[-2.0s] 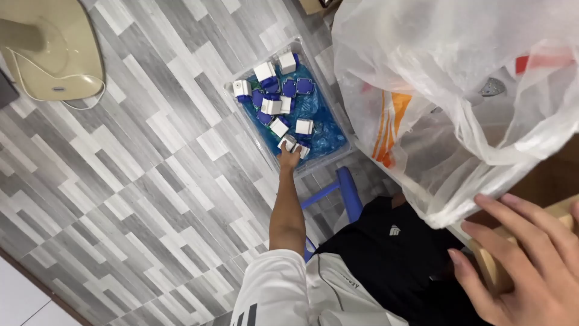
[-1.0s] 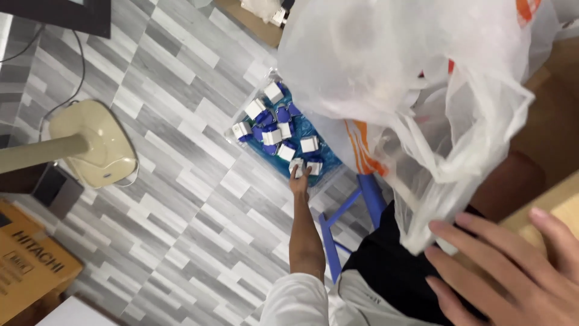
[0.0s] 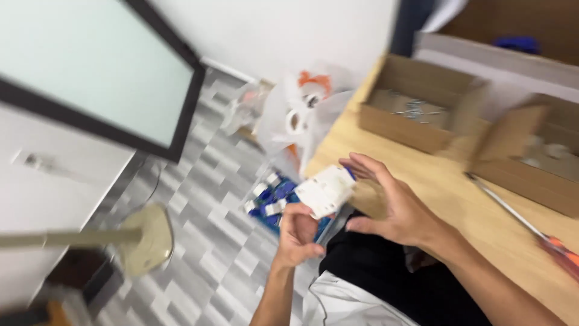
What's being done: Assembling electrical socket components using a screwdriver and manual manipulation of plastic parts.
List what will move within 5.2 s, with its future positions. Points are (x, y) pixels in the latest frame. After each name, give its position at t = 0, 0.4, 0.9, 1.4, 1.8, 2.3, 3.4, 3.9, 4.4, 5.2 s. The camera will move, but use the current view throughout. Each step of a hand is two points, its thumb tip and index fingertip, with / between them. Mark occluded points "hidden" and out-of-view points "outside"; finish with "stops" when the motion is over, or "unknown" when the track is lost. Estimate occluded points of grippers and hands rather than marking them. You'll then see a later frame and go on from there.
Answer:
white and blue electrical socket: (325, 191) (435, 202) (438, 208) (437, 201) (435, 203) (442, 204) (443, 206) (437, 203) (451, 207) (393, 174)
orange-handled screwdriver: (538, 234) (538, 234) (538, 234) (538, 234) (538, 234) (538, 234) (538, 234) (538, 234) (503, 210) (497, 239)
left hand: (330, 254)/(309, 211) (415, 230)/(412, 205) (448, 212)/(462, 201) (448, 211)/(430, 197) (437, 219)/(442, 191) (440, 207)/(449, 193) (447, 206)/(450, 202) (489, 148)/(532, 138) (462, 243)/(475, 196) (408, 191)/(409, 164)
right hand: (342, 231)/(350, 152) (409, 217)/(438, 179) (406, 213)/(436, 186) (409, 209)/(435, 183) (416, 211)/(435, 183) (413, 212)/(441, 183) (408, 212)/(445, 178) (409, 213)/(451, 182) (494, 225)/(515, 199) (499, 258)/(506, 247)

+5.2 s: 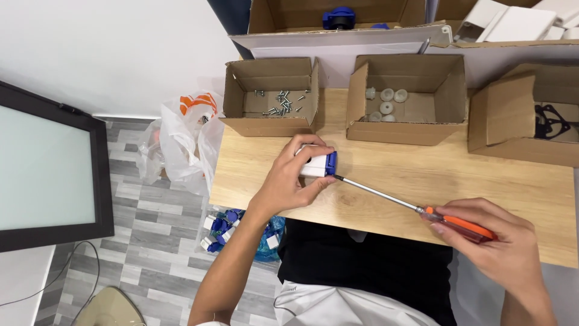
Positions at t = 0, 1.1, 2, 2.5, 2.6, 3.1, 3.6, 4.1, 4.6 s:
orange-handled screwdriver: (421, 210) (413, 206) (419, 194) (419, 198) (420, 197) (420, 194) stops
left hand: (335, 179)/(331, 151) (333, 185)/(333, 157) (333, 184)/(333, 156) (333, 184)/(332, 157) (333, 184)/(333, 156) (334, 183)/(331, 157) (335, 183)/(332, 155) (335, 183)/(339, 160) (336, 183)/(340, 161)
right hand: (434, 225)/(439, 212) (429, 228)/(427, 207) (451, 216)/(456, 194) (466, 189)/(452, 211) (459, 194)/(450, 204) (449, 214)/(460, 179) (455, 215)/(460, 215) (457, 204)/(449, 197) (479, 189)/(460, 180)

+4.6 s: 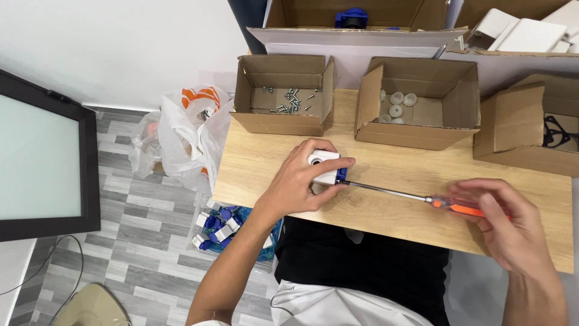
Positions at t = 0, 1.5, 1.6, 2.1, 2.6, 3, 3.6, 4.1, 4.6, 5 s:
orange-handled screwdriver: (429, 199) (429, 203) (429, 205) (429, 198) (442, 195) (441, 189) (431, 183) (425, 184) (427, 181) (435, 191)
small metal screw: hidden (343, 181) (343, 182) (343, 182) (353, 169) hidden hidden hidden hidden hidden
dark blue thermos bottle: (249, 16) (249, 16) (249, 16) (249, 16) (249, 16) (249, 16) (249, 16) outside (74, 29) outside
dark blue thermos lid: hidden hidden hidden hidden hidden outside outside outside outside (170, 213)
left hand: (345, 185)/(351, 162) (343, 184)/(351, 162) (342, 184)/(351, 162) (343, 184)/(350, 163) (347, 188)/(350, 158) (334, 167)/(354, 169) (235, 2)/outside outside (144, 3)/outside (246, 262)/(200, 171)
right hand: (483, 196)/(464, 186) (479, 203)/(452, 198) (475, 203)/(453, 210) (478, 204)/(462, 190) (487, 215)/(482, 196) (488, 210)/(482, 191) (469, 211)/(473, 191) (457, 216)/(458, 200) (454, 213)/(458, 203) (452, 220)/(458, 202)

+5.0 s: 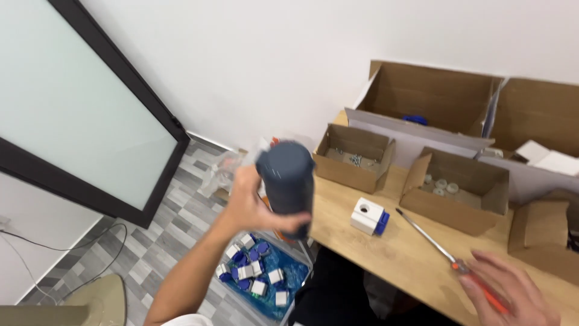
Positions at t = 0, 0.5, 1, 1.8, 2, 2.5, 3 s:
dark blue thermos bottle: (290, 201) (345, 298) (324, 285) (319, 290) stops
dark blue thermos lid: (287, 168) (365, 305) (337, 290) (328, 289) (328, 293) (331, 291) (333, 293)
left hand: (307, 218)/(302, 158) outside/(360, 280) (342, 313)/(338, 277) (325, 318)/(341, 283) (331, 319)/(348, 286) stops
right hand: (462, 274)/(469, 259) outside/(376, 287) (333, 310)/(344, 281) outside/(320, 277) (337, 325)/(331, 296) outside/(339, 278) (323, 324)/(332, 277)

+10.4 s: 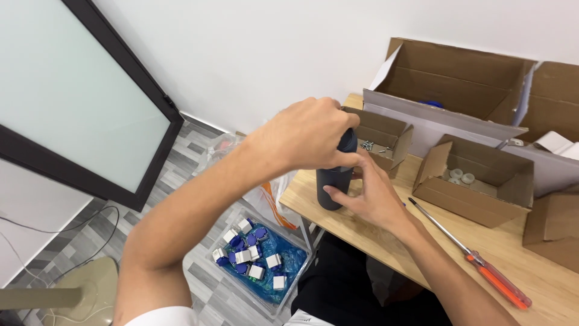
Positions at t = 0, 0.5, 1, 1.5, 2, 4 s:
dark blue thermos bottle: (334, 179) (335, 178) (335, 176) (334, 180) (335, 183) (317, 78)
dark blue thermos lid: (345, 142) (342, 139) (344, 138) (346, 141) (346, 144) (310, 40)
left hand: (358, 161)/(348, 131) (369, 156)/(348, 121) (375, 158)/(353, 120) (368, 162)/(352, 123) (366, 162)/(347, 121) (328, 92)/(308, 72)
right hand: (327, 196)/(343, 156) (329, 194)/(345, 154) (329, 194)/(346, 151) (330, 194)/(347, 153) (332, 194)/(349, 152) (515, 299)/(535, 287)

